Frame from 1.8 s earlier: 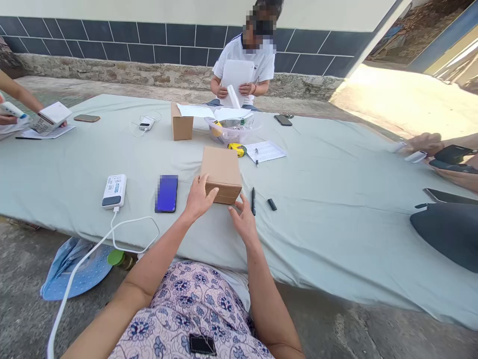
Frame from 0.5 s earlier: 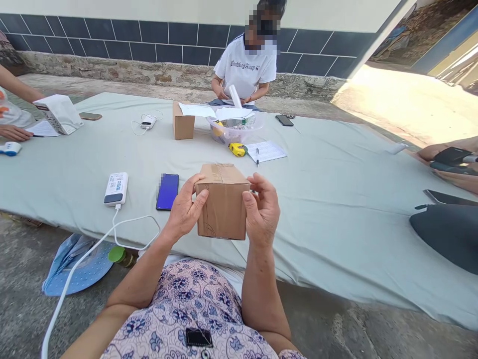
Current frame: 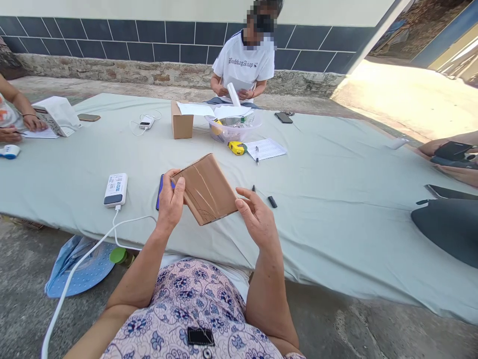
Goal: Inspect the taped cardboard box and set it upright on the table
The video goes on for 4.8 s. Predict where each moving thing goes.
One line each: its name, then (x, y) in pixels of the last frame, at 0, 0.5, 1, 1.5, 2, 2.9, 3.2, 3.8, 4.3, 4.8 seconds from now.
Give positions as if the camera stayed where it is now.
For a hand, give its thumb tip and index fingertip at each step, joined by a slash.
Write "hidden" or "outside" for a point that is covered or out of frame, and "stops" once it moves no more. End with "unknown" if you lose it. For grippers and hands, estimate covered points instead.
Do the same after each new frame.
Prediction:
taped brown cardboard box: (206, 188) (210, 189) (234, 190) (223, 199) (211, 193) (214, 201) (216, 202) (233, 207) (237, 209) (238, 208)
right hand: (236, 198)/(234, 189) (241, 206)/(237, 192) (275, 196)/(262, 199) (253, 196)/(246, 198) (258, 202)/(246, 197) (261, 201)/(252, 197) (266, 204)/(253, 198) (287, 206)/(262, 201) (287, 200)/(266, 203) (287, 200)/(267, 206)

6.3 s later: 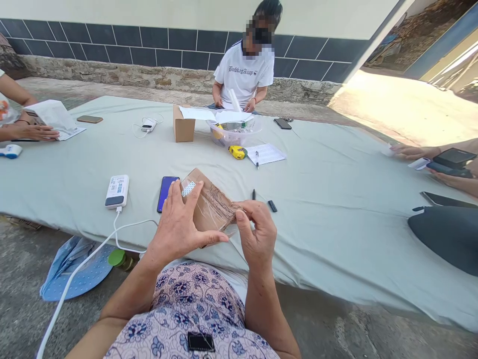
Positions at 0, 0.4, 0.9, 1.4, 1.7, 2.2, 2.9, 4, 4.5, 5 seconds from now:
taped brown cardboard box: (210, 203) (211, 204) (210, 202) (215, 203) (219, 204) (228, 210) (227, 192) (230, 200) (233, 202) (231, 215)
left hand: (227, 236)/(198, 183) (228, 235)/(199, 182) (222, 226)/(200, 179) (210, 220)/(195, 176) (202, 210)/(191, 174) (186, 192)/(195, 178) (183, 186)/(202, 187) (223, 233)/(214, 184) (217, 231)/(208, 180) (202, 234)/(200, 179)
right hand: (238, 209)/(232, 207) (237, 209)/(232, 206) (233, 210)/(231, 207) (247, 206)/(248, 202) (259, 204)/(257, 199) (280, 206)/(269, 195) (264, 217)/(266, 192) (218, 228)/(222, 204) (251, 219)/(263, 195) (277, 233)/(273, 208)

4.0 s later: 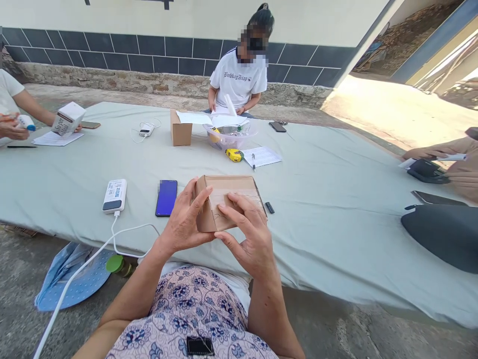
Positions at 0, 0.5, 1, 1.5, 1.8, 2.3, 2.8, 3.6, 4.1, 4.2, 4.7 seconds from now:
taped brown cardboard box: (227, 202) (230, 204) (228, 217) (223, 230) (223, 236) (212, 230) (199, 198) (203, 194) (213, 187) (209, 181) (224, 197)
left hand: (221, 235)/(211, 187) (215, 234)/(205, 183) (201, 237)/(197, 182) (190, 238)/(198, 188) (187, 241)/(200, 191) (166, 203)/(177, 181) (160, 188)/(175, 184) (162, 189)/(175, 181) (188, 200)/(171, 174) (197, 207)/(169, 175) (219, 231)/(200, 196)
right hand: (215, 230)/(219, 206) (248, 220)/(259, 197) (273, 234)/(269, 209) (269, 221)/(259, 198) (276, 213)/(257, 215) (248, 215)/(236, 216) (250, 211)/(238, 203) (258, 216)/(246, 190) (275, 200)/(274, 192) (274, 202)/(277, 191) (263, 217)/(273, 189)

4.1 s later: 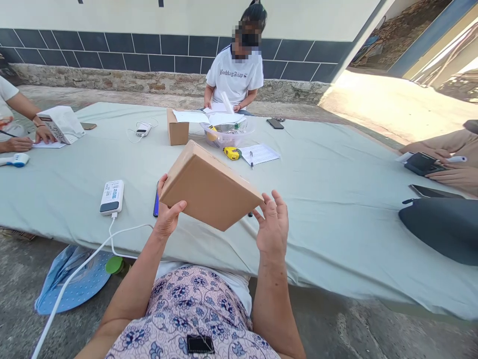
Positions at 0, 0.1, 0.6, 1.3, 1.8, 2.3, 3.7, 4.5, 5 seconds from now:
taped brown cardboard box: (209, 186) (205, 181) (220, 197) (208, 181) (211, 188) (202, 183) (220, 199) (216, 198) (215, 198)
left hand: (185, 200)/(167, 174) (194, 207)/(165, 175) (216, 230)/(195, 196) (188, 215)/(162, 175) (181, 199)/(168, 175) (173, 187)/(171, 182) (199, 202)/(184, 192) (205, 206)/(185, 194) (192, 198)/(183, 188)
right hand: (272, 198)/(271, 190) (270, 200)/(275, 189) (259, 216)/(270, 187) (256, 203)/(259, 190) (258, 204)/(250, 192) (233, 213)/(234, 192) (240, 203)/(251, 194) (229, 205)/(250, 195) (248, 203)/(248, 194)

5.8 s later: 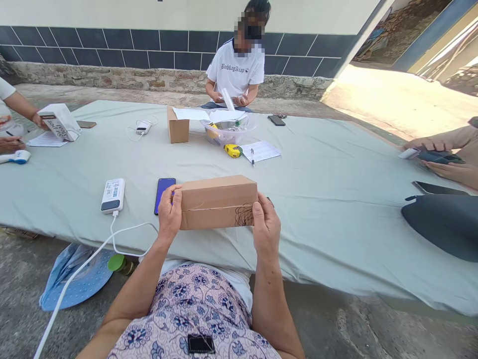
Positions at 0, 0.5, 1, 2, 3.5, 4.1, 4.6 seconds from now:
taped brown cardboard box: (217, 202) (226, 200) (223, 204) (220, 203) (229, 203) (215, 198) (202, 188)
left hand: (177, 190)/(181, 188) (182, 192)/(186, 199) (190, 198)/(193, 200) (228, 230)/(219, 190) (213, 232)/(204, 186) (186, 197)/(181, 179) (172, 186)/(174, 180)
right hand: (256, 202)/(252, 190) (269, 207)/(266, 192) (265, 210)/(260, 197) (261, 207)/(258, 193) (284, 203)/(276, 190) (247, 208)/(238, 194) (239, 209)/(233, 197)

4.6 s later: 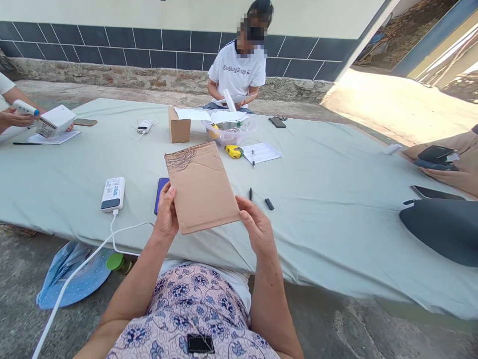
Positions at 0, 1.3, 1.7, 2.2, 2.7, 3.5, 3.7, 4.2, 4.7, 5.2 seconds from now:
taped brown cardboard box: (203, 188) (205, 186) (206, 184) (208, 183) (212, 183) (231, 202) (230, 204) (215, 184) (216, 186) (222, 197)
left hand: (173, 186)/(175, 180) (194, 194)/(172, 178) (190, 190)/(172, 179) (207, 207)/(179, 177) (209, 211)/(181, 177) (213, 236)/(217, 198) (212, 236)/(217, 200) (196, 197)/(180, 180) (210, 207)/(192, 182) (203, 198)/(199, 185)
right hand: (240, 210)/(234, 198) (215, 222)/(237, 188) (224, 215)/(241, 188) (222, 215)/(242, 187) (227, 212)/(251, 186) (265, 208)/(265, 196) (278, 210)/(265, 200) (247, 208)/(254, 190) (231, 211)/(245, 190) (251, 205)/(248, 194)

